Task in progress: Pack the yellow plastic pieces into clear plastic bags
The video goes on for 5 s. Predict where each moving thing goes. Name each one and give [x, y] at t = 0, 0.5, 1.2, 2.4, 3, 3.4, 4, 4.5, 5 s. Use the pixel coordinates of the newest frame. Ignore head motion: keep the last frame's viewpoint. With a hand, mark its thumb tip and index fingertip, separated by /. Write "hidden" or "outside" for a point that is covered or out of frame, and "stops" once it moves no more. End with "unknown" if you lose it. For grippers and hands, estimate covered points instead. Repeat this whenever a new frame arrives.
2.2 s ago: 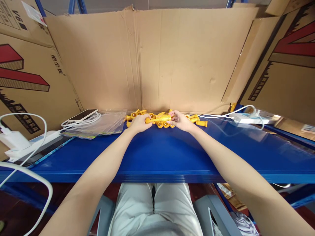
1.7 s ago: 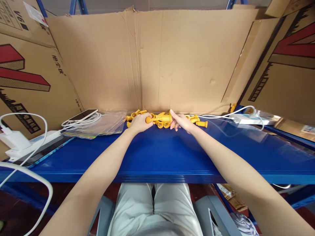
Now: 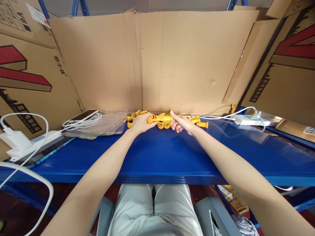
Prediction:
yellow plastic handle assembly: [160, 119] [160, 120] [161, 119] [140, 115] hidden hidden hidden hidden hidden
left hand: [156, 123]/[152, 119] [156, 123]/[153, 118] [156, 124]/[154, 119] [131, 112]/[131, 111] [143, 122]/[145, 120] [145, 126]/[148, 121] [145, 117]/[149, 115] [147, 113]/[146, 110] [155, 114]/[153, 112]
right hand: [170, 111]/[172, 123] [170, 115]/[170, 121] [170, 113]/[168, 121] [139, 117]/[142, 112] [172, 118]/[169, 118] [169, 123]/[166, 123] [167, 125]/[163, 125] [161, 128]/[156, 124] [156, 130]/[150, 122]

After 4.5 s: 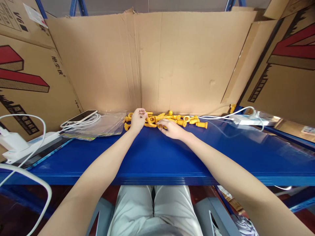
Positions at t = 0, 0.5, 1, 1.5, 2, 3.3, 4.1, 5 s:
yellow plastic stem: hidden hidden [160, 118] [165, 114] [159, 118] [147, 118] [151, 121] [151, 119]
yellow flared plastic handle: [202, 125] [202, 125] [202, 125] [202, 125] [202, 125] hidden [172, 120] [164, 118]
left hand: [146, 113]/[145, 111] [154, 115]/[152, 112] [153, 121]/[147, 118] [149, 121]/[149, 116] [159, 121]/[159, 114] [148, 121]/[147, 117] [150, 125]/[150, 121] [150, 121]/[151, 116]
right hand: [160, 128]/[155, 125] [155, 130]/[149, 122] [160, 120]/[157, 112] [164, 118]/[162, 109] [162, 121]/[158, 112] [196, 126]/[198, 126] [173, 123]/[168, 118] [168, 113]/[169, 116]

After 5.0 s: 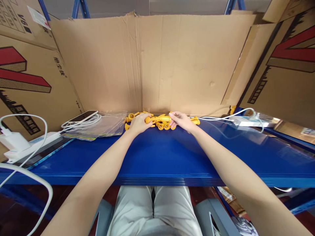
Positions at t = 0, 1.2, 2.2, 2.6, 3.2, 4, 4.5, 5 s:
yellow plastic stem: [151, 120] [152, 120] [152, 119] [152, 119] [152, 120] [135, 105] hidden hidden
yellow flared plastic handle: [165, 119] [164, 118] [165, 119] [165, 118] [164, 118] [142, 106] hidden hidden
left hand: [150, 121]/[152, 117] [151, 122]/[152, 118] [155, 122]/[152, 118] [155, 122]/[152, 118] [155, 122]/[153, 118] [122, 115]/[123, 112] [127, 115]/[127, 114] [124, 117]/[127, 116]
right hand: [168, 114]/[169, 117] [168, 113]/[170, 122] [168, 110]/[171, 123] [166, 119]/[167, 113] [166, 118]/[167, 119] [142, 109]/[141, 103] [145, 110]/[143, 109] [149, 119]/[147, 118]

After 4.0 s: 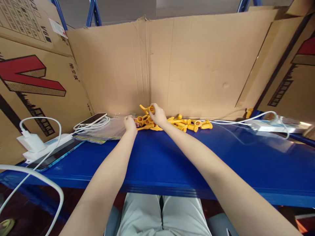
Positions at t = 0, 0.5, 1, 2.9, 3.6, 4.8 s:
yellow plastic stem: hidden hidden hidden [147, 108] [175, 119] [156, 124]
left hand: [131, 117]/[132, 115] [135, 118]/[136, 117] [133, 119]/[135, 119] [147, 114]/[149, 113] [173, 120]/[173, 116] [154, 127]/[154, 122]
right hand: [151, 112]/[150, 106] [154, 113]/[152, 111] [158, 122]/[156, 121] [187, 112]/[191, 109] [183, 113]/[186, 109] [208, 127]/[208, 123]

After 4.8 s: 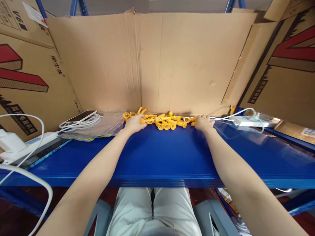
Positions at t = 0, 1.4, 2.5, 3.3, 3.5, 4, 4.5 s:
yellow flared plastic handle: [195, 123] [163, 119] stops
left hand: [144, 124]/[144, 119] [147, 124]/[147, 119] [148, 124]/[148, 120] [149, 124]/[148, 120] stops
right hand: [196, 124]/[196, 119] [168, 122]/[162, 117] [166, 120]/[167, 120] [166, 117]/[167, 122] [166, 115]/[167, 123] [167, 112]/[167, 124] [164, 121]/[163, 121]

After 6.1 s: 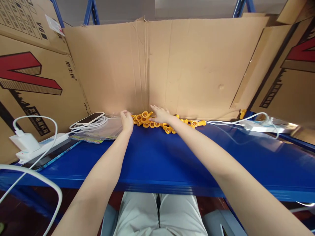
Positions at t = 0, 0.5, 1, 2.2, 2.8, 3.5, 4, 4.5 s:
left hand: [126, 112]/[127, 110] [129, 114]/[130, 111] [132, 114]/[132, 112] [153, 125]/[156, 125] [166, 136]/[167, 131] [132, 115]/[132, 113] [145, 114]/[145, 114] [151, 116]/[150, 114]
right hand: [150, 120]/[150, 106] [204, 124]/[201, 115] [203, 127]/[199, 119] [204, 121]/[206, 125] [200, 118]/[199, 119] [190, 125]/[192, 121] [190, 123]/[190, 120] [203, 126]/[200, 123]

